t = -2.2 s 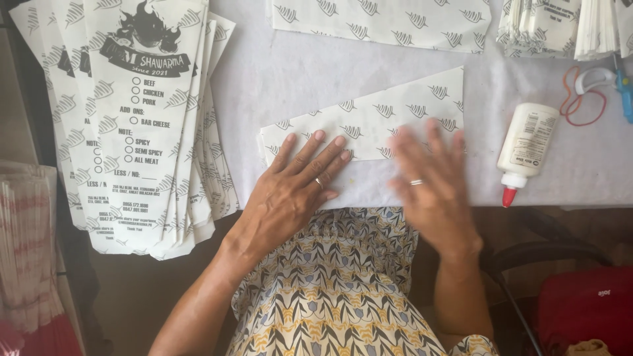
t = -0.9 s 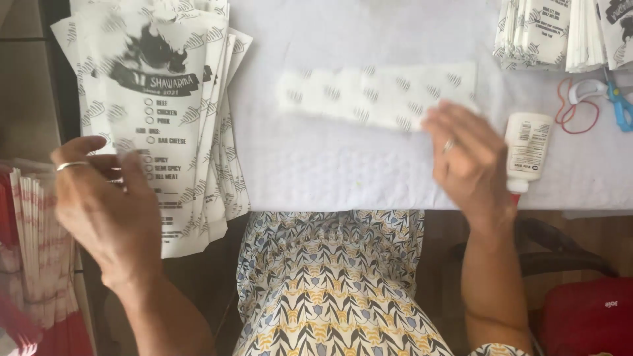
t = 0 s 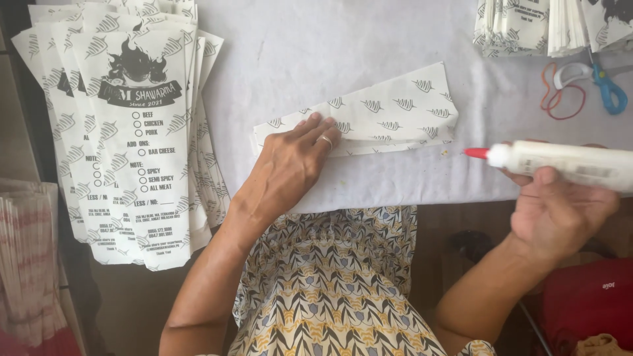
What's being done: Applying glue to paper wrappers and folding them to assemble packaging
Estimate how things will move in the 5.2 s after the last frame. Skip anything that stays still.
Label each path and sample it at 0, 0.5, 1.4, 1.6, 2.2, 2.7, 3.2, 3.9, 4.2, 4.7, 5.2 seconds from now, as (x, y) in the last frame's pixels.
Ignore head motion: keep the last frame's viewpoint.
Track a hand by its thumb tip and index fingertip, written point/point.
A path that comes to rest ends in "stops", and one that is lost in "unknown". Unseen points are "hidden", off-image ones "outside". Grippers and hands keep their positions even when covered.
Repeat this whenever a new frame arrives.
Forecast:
white glue bottle with red tip: (564, 165) (458, 152) (513, 145) (518, 146) (452, 140) (355, 146) (471, 123) (524, 129) stops
leaf-print paper shawarma wrapper: (361, 119) (359, 117) (365, 117) (364, 117) (360, 118) (351, 113) (348, 121) (356, 118) (357, 119) (357, 120) (352, 121)
left hand: (325, 139)/(332, 135) (320, 121)/(313, 132) (320, 118)/(309, 132) (319, 119)/(308, 131) (318, 118)/(307, 128) (318, 106)/(304, 120) (318, 129)/(325, 142) (334, 154)/(340, 154) (334, 153)/(340, 153) (321, 184)/(333, 151) (325, 191)/(309, 155)
right hand: (540, 167)/(568, 149) (448, 155)/(497, 138) (504, 146)/(555, 134) (510, 146)/(545, 138) (445, 144)/(476, 129) (346, 157)/(375, 138) (467, 130)/(501, 110) (422, 139)/(420, 138) (422, 141)/(420, 140) (410, 170)/(408, 142) (402, 148)/(419, 101)

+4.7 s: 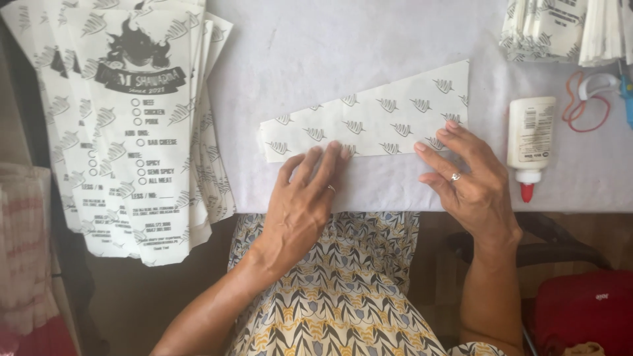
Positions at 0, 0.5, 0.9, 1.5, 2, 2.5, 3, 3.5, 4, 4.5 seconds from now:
leaf-print paper shawarma wrapper: (369, 121) (366, 120) (369, 122) (366, 121) (367, 117) (367, 136) (185, 185) (144, 134) (148, 153) (150, 151)
stack of printed shawarma wrappers: (127, 126) (127, 126) (127, 126) (127, 126) (127, 126) (127, 126) (127, 126) (145, 130) (153, 145) (158, 143)
left hand: (325, 184)/(340, 151) (330, 192)/(315, 153) (333, 143)/(341, 131) (290, 155)/(243, 118) (373, 173)/(354, 110) (380, 215)/(361, 133) (155, 195)/(130, 168) (96, 122)/(76, 137) (147, 135)/(82, 174) (131, 149)/(127, 154)
right hand: (420, 175)/(419, 146) (413, 151)/(434, 102) (426, 153)/(454, 65) (413, 166)/(457, 64) (415, 132)/(478, 56) (428, 196)/(486, 140) (447, 178)/(439, 141) (173, 194)/(222, 114) (174, 203)/(182, 139) (151, 187)/(159, 167)

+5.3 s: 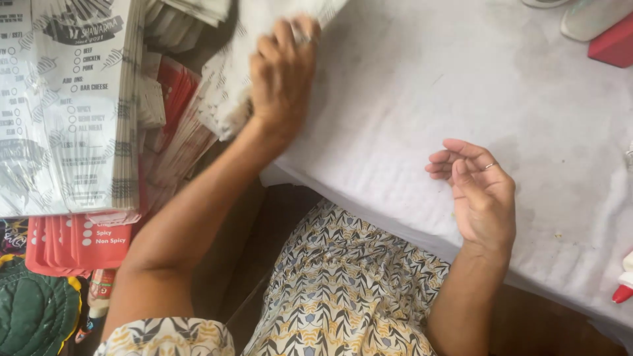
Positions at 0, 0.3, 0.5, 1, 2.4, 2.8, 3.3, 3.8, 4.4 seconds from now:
stack of printed shawarma wrappers: (262, 54) (297, 56) (299, 59) (329, 89) (342, 72) stops
leaf-print paper shawarma wrapper: hidden hidden hidden (432, 101) (558, 132) (562, 129) (562, 130) (579, 132) (610, 143)
leaf-print paper shawarma wrapper: hidden hidden hidden hidden (429, 83) (429, 83) (429, 83) (432, 81) (542, 124)
left hand: (272, 40)/(290, 13) (346, 85)/(298, 45) (297, 61)/(298, 28) (428, 124)/(425, 86) (508, 219)/(510, 218) (509, 211)/(513, 209) (511, 206)/(515, 204) (401, 153)/(445, 123) (497, 182)/(527, 174)
right hand: (457, 164)/(448, 143) (459, 168)/(451, 149) (459, 171)/(451, 151) (410, 187)/(429, 154) (521, 226)/(529, 213) (526, 217)/(529, 215) (531, 214)/(536, 213) (534, 213)/(542, 191) (556, 216)/(571, 193)

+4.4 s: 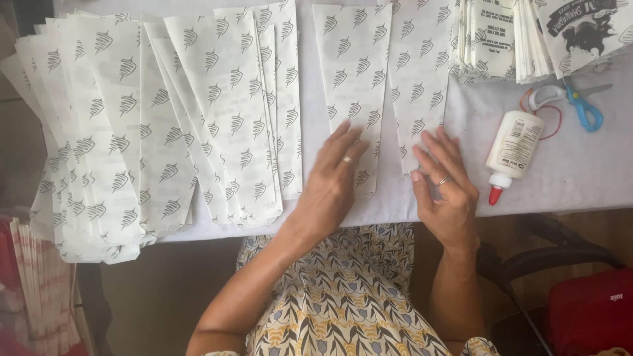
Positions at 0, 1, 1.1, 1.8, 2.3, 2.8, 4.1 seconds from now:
leaf-print paper shawarma wrapper: (354, 96) (358, 89) (358, 88) (376, 88) (372, 94) stops
left hand: (349, 164)/(370, 145) (360, 178)/(359, 172) (361, 178)/(360, 169) (360, 175)/(377, 157) (297, 161)/(320, 126) (285, 145)/(292, 116) (316, 127)/(311, 87)
right hand: (411, 170)/(410, 146) (371, 181)/(376, 181) (373, 181)/(375, 180) (416, 170)/(417, 148) (381, 176)/(377, 154) stops

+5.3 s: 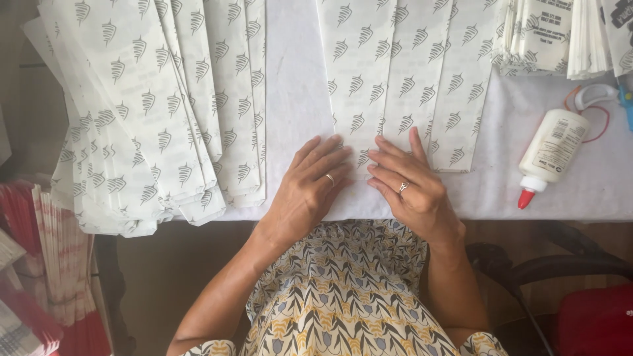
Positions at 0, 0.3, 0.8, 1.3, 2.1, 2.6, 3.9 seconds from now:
leaf-print paper shawarma wrapper: (357, 84) (358, 84) (359, 83) (359, 84) (366, 78) (376, 79) (366, 84)
leaf-print paper shawarma wrapper: hidden hidden hidden hidden (299, 76) (310, 86) (309, 86)
left hand: (352, 180)/(351, 169) (353, 176)/(352, 169) (357, 168)/(351, 162) (340, 168)/(359, 154) (305, 136)/(323, 103) (300, 133)/(303, 104) (310, 174)/(311, 167)
right hand: (367, 181)/(365, 170) (368, 177)/(367, 172) (366, 168)/(371, 169) (399, 171)/(396, 154) (360, 171)/(357, 150) (360, 172)/(357, 153) (324, 174)/(327, 173)

